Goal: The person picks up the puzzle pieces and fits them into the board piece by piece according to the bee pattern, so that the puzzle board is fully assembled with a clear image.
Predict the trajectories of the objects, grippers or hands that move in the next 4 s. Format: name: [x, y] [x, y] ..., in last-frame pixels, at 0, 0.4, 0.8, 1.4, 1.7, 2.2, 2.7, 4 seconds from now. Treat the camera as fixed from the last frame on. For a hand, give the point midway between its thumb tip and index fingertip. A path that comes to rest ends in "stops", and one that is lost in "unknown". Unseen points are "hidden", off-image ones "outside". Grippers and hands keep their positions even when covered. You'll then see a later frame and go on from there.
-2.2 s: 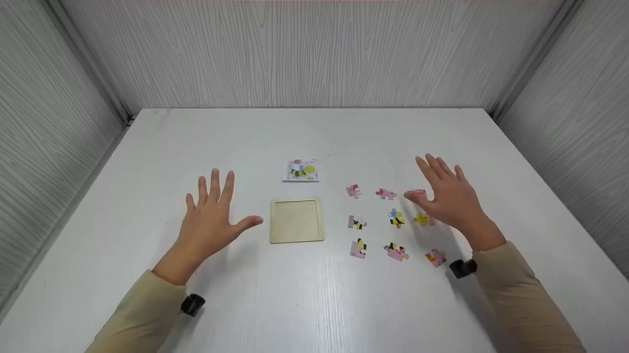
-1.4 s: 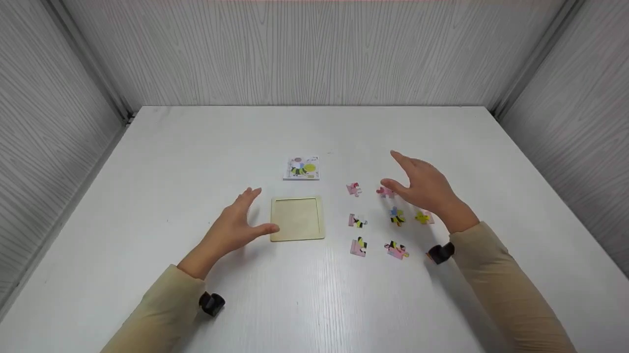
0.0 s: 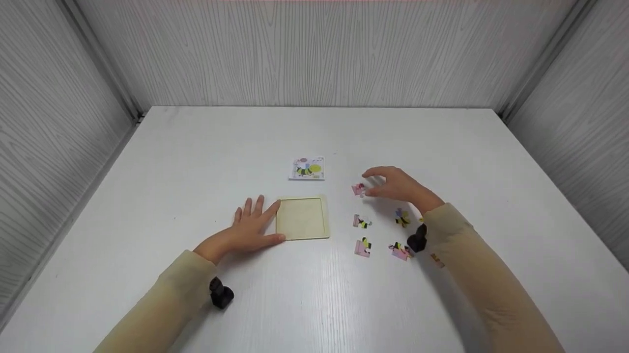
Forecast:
pink corner puzzle piece with red patch: [359, 189] [359, 189] [359, 189] [356, 186] [349, 186] [335, 187] [320, 191] [289, 204]
right hand: [359, 180] [359, 184] [357, 186] [357, 181] [350, 180] [336, 183] [319, 187] [290, 198]

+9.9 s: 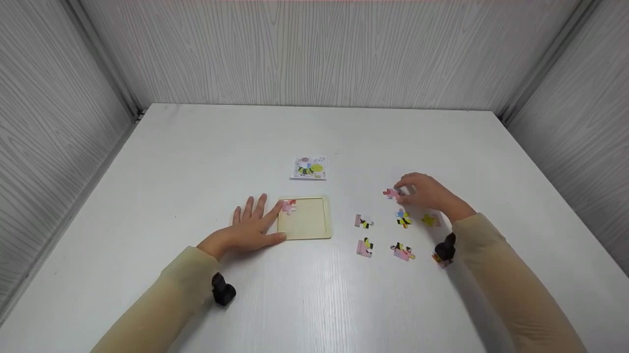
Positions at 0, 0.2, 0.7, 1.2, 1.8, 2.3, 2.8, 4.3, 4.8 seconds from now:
pink edge puzzle piece with side tabs: [392, 193] [392, 193] [392, 194] [390, 192] [381, 191] [369, 191] [353, 194] [308, 199] [301, 203]
right hand: [392, 190] [391, 191] [392, 190] [390, 189] [381, 189] [368, 188] [353, 192] [308, 197] [303, 200]

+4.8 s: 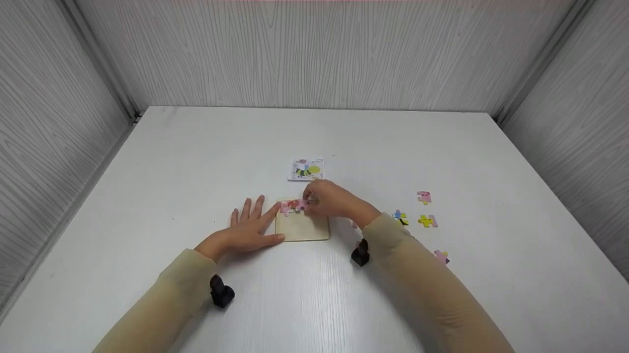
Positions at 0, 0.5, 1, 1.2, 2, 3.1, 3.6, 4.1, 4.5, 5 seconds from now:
right hand: [301, 201] [299, 203] [299, 203] [296, 204] [296, 202] [323, 198] [340, 197] [361, 194] [380, 192] [403, 190]

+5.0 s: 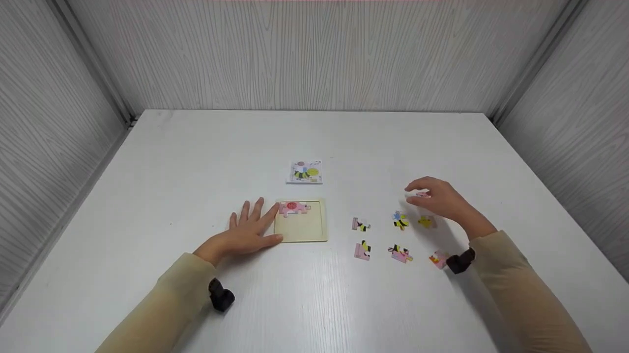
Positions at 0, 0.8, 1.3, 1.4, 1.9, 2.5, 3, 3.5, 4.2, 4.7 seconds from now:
pink corner puzzle piece with yellow tab: [423, 196] [423, 196] [422, 198] [423, 198] [422, 198] [424, 199] [418, 197] [402, 196] [375, 197] [353, 197]
right hand: [402, 191] [423, 192] [422, 194] [421, 195] [420, 196] [422, 195] [416, 193] [399, 193] [372, 194] [351, 195]

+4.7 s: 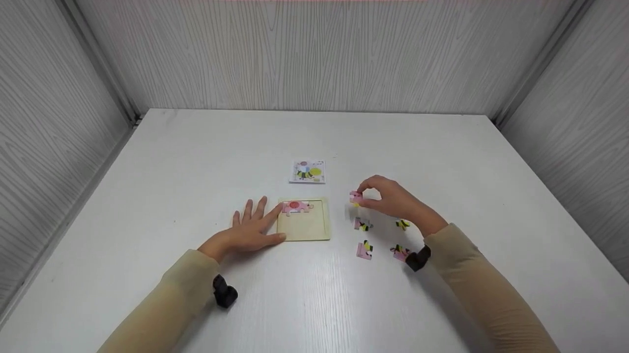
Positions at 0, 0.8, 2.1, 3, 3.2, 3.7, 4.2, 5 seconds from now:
pink corner puzzle piece with yellow tab: [356, 197] [332, 200] [315, 208] stops
right hand: [353, 194] [331, 197] [313, 203] [308, 204] stops

